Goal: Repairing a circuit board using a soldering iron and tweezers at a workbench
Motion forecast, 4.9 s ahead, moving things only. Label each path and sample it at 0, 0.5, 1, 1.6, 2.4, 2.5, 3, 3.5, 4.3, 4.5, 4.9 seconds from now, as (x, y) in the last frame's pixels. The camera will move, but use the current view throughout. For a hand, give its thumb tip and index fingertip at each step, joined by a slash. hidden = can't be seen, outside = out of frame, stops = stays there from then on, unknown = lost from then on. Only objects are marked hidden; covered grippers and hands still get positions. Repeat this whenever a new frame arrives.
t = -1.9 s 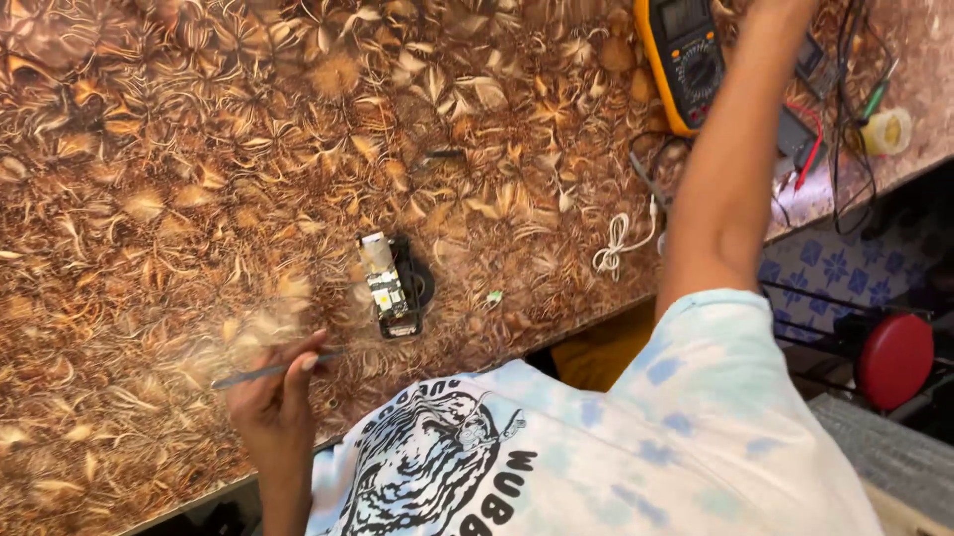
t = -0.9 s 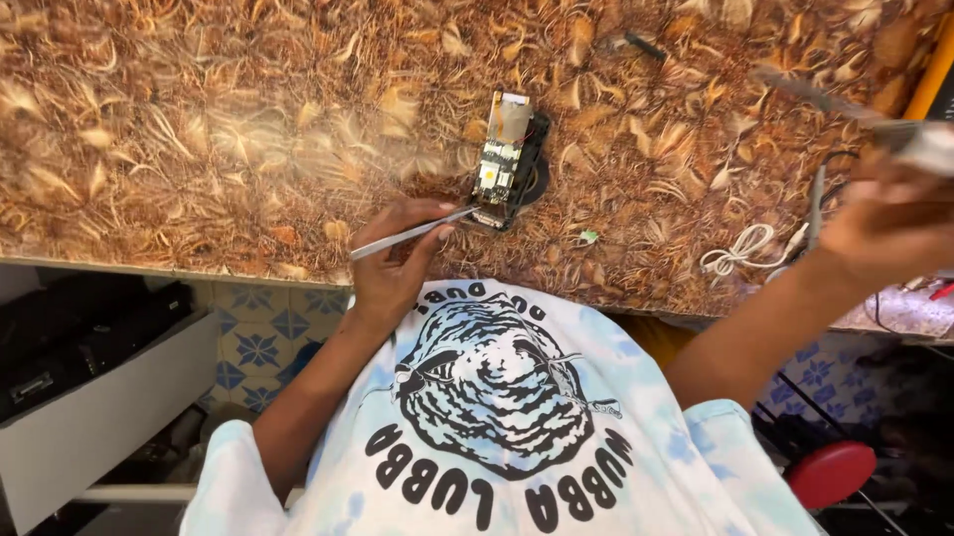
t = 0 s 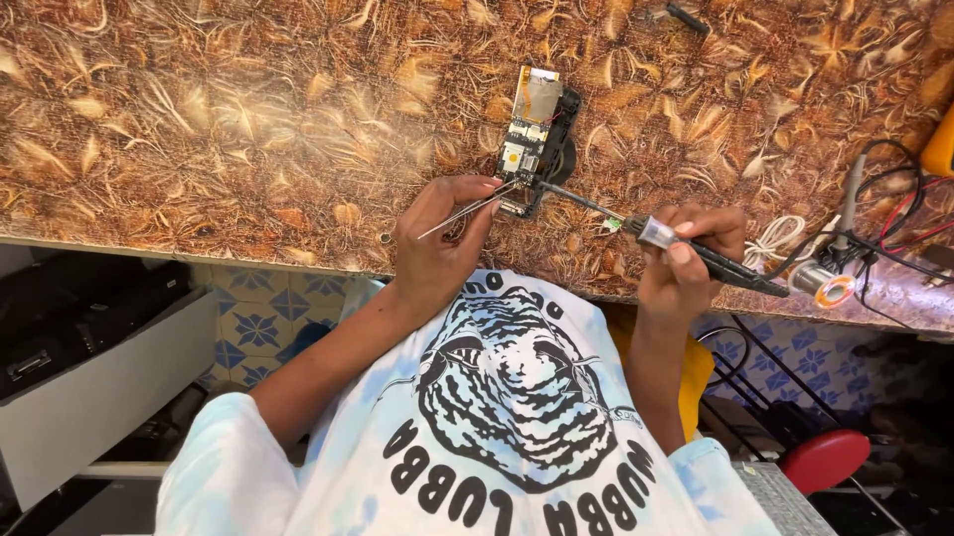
soldering iron: (659, 235) (642, 243) (636, 248) (634, 253) (622, 248) (621, 247) (620, 243) (616, 246) (623, 251) (629, 252) (648, 251)
right hand: (680, 247)/(690, 233) (651, 258)/(668, 245) (640, 272)/(658, 256) (640, 274)/(658, 260) (634, 259)/(648, 249) (636, 257)/(648, 249) (636, 247)/(643, 244) (629, 253)/(639, 251) (642, 261)/(650, 253) (652, 265)/(659, 256) (672, 263)/(675, 254)

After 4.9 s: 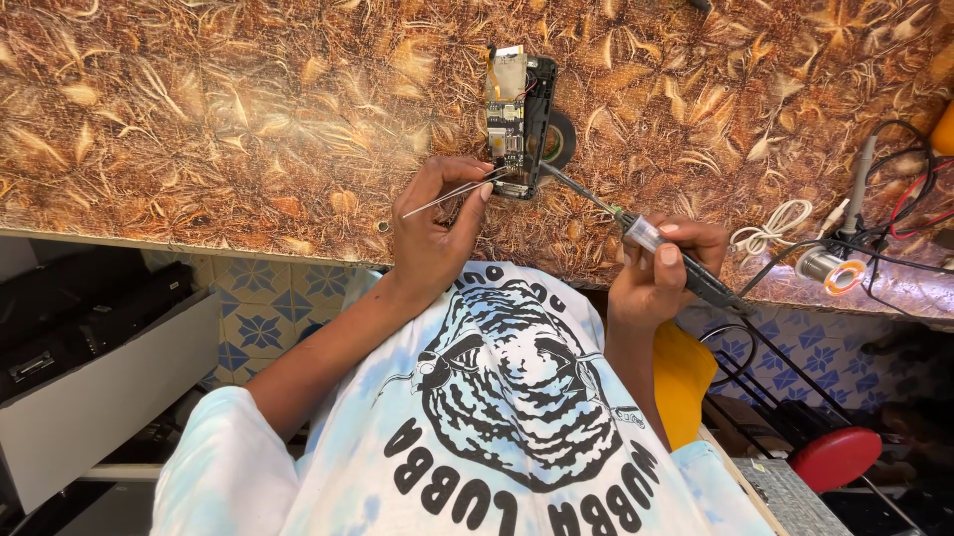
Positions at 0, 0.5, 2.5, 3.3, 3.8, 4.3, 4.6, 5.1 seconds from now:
metal tweezers: (455, 192) (454, 198) (445, 106) (445, 93) (454, 103) (449, 136) (547, 193) (767, 318)
opened black phone with exposed circuit board: (516, 124) (516, 126) (494, 137) (496, 127) (499, 128) (379, 131) (390, 196) (516, 317)
left hand: (484, 185)/(478, 177) (492, 192)/(488, 183) (508, 165)/(457, 162) (515, 164)/(468, 135) (513, 170)/(472, 145) (413, 195)/(414, 172) (423, 297)/(430, 231) (533, 448)/(546, 369)

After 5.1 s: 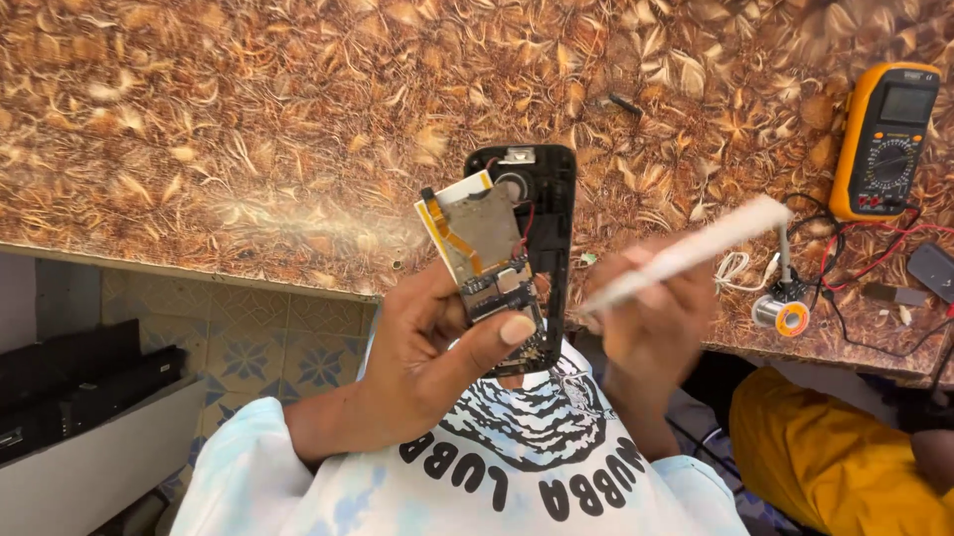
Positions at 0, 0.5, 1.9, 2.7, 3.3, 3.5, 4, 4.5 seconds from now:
metal tweezers: (689, 253) (660, 388) (640, 379) (637, 370) (637, 374) (645, 370) (641, 364) (646, 343)
opened black phone with exposed circuit board: (507, 261) (526, 255) (551, 268) (555, 265) (560, 256) (571, 246) (573, 239) (565, 223)
left hand: (520, 325)/(529, 283) (545, 320)/(547, 291) (549, 313)/(566, 286) (558, 316)/(575, 283) (557, 309)/(581, 274) (563, 327)/(574, 285) (566, 320)/(580, 278) (565, 304)/(577, 255)
right hand: (622, 285)/(618, 254) (661, 401)/(640, 373) (621, 390)/(614, 384) (630, 383)/(611, 378) (615, 381)/(593, 378) (617, 371)/(596, 366) (606, 364)/(591, 355) (640, 389)/(633, 321)

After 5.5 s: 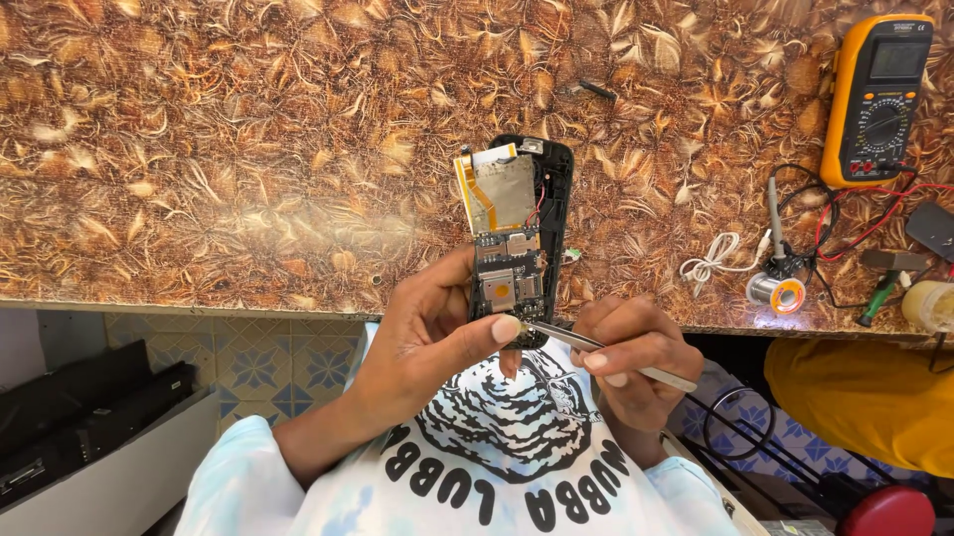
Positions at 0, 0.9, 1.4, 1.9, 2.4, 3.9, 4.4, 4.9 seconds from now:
soldering iron: hidden hidden hidden hidden outside (785, 428) (780, 422) (776, 425)
metal tweezers: (611, 354) (604, 348) (587, 339) (588, 313) (594, 307) (626, 382) stops
opened black phone with exposed circuit board: (516, 243) (499, 236) (478, 218) (481, 200) (487, 201) (565, 264) stops
left hand: (516, 323)/(533, 278) (506, 316)/(514, 269) (489, 303)/(488, 271) (495, 275)/(491, 221) (502, 270)/(502, 225) (550, 349)/(571, 298) stops
right hand: (610, 368)/(592, 362) (578, 344)/(599, 309) (897, 128)/(894, 116) outside outside (869, 473)/(860, 441) (857, 472)/(852, 439) (851, 478)/(850, 443)

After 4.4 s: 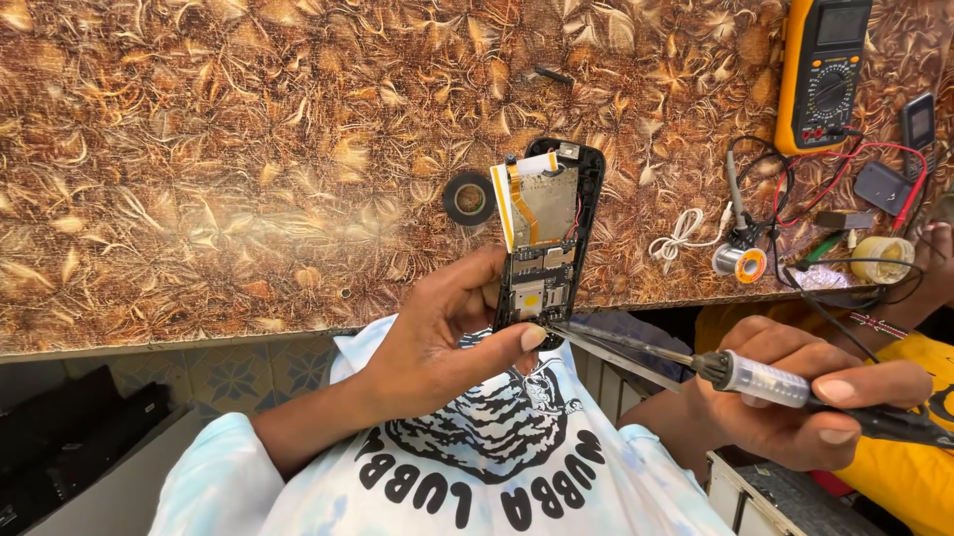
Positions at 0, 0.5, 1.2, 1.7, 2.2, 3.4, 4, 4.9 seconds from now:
soldering iron: (766, 381) (763, 385) (771, 381) (745, 301) (697, 283) (718, 430) (727, 422) (722, 413)
metal tweezers: (617, 359) (617, 359) (618, 363) (618, 350) (623, 330) (580, 384) (575, 388) (571, 393)
opened black phone with exposed circuit board: (544, 246) (543, 243) (545, 243) (533, 232) (527, 229) (520, 232) (523, 239) (528, 244)
left hand: (539, 334)/(551, 283) (538, 330)/(553, 276) (541, 332)/(552, 281) (539, 323)/(550, 263) (535, 321)/(546, 259) (525, 323)/(538, 262) (525, 329)/(539, 266) (525, 333)/(542, 278)
right hand: (843, 424)/(834, 390) (838, 429)/(833, 394) (862, 433)/(845, 390) (690, 393)/(714, 348) (634, 344)/(711, 332) (789, 523)/(765, 443) (811, 507)/(777, 428) (806, 485)/(768, 414)

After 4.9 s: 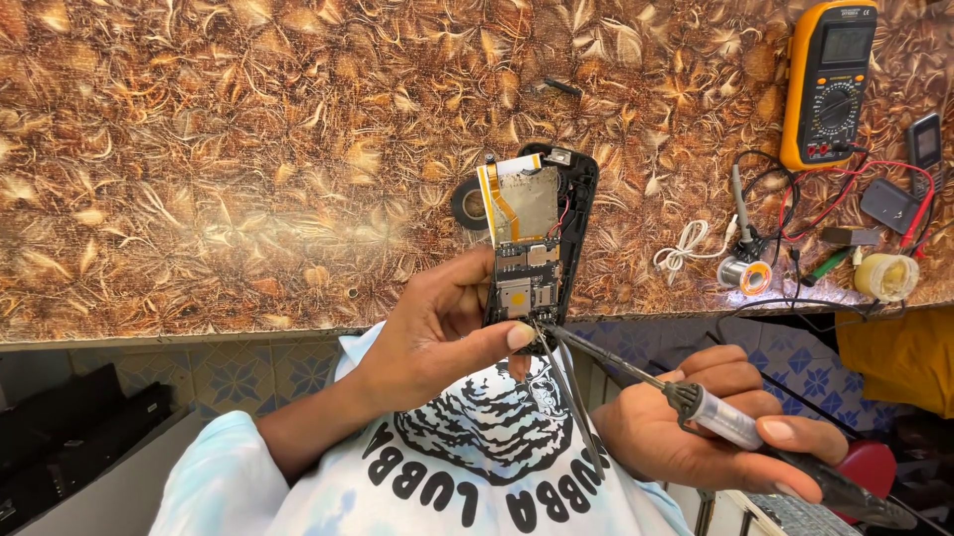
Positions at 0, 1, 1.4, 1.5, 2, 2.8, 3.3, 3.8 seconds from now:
soldering iron: (723, 418) (724, 375) (711, 341) (713, 343) (720, 362) (713, 347) stops
right hand: (806, 491)/(768, 421) (812, 413)/(761, 373) (798, 362)/(738, 335) (803, 364)/(742, 335) (812, 399)/(758, 359) (801, 373)/(743, 341) (802, 375)/(742, 340) (806, 383)/(746, 346)

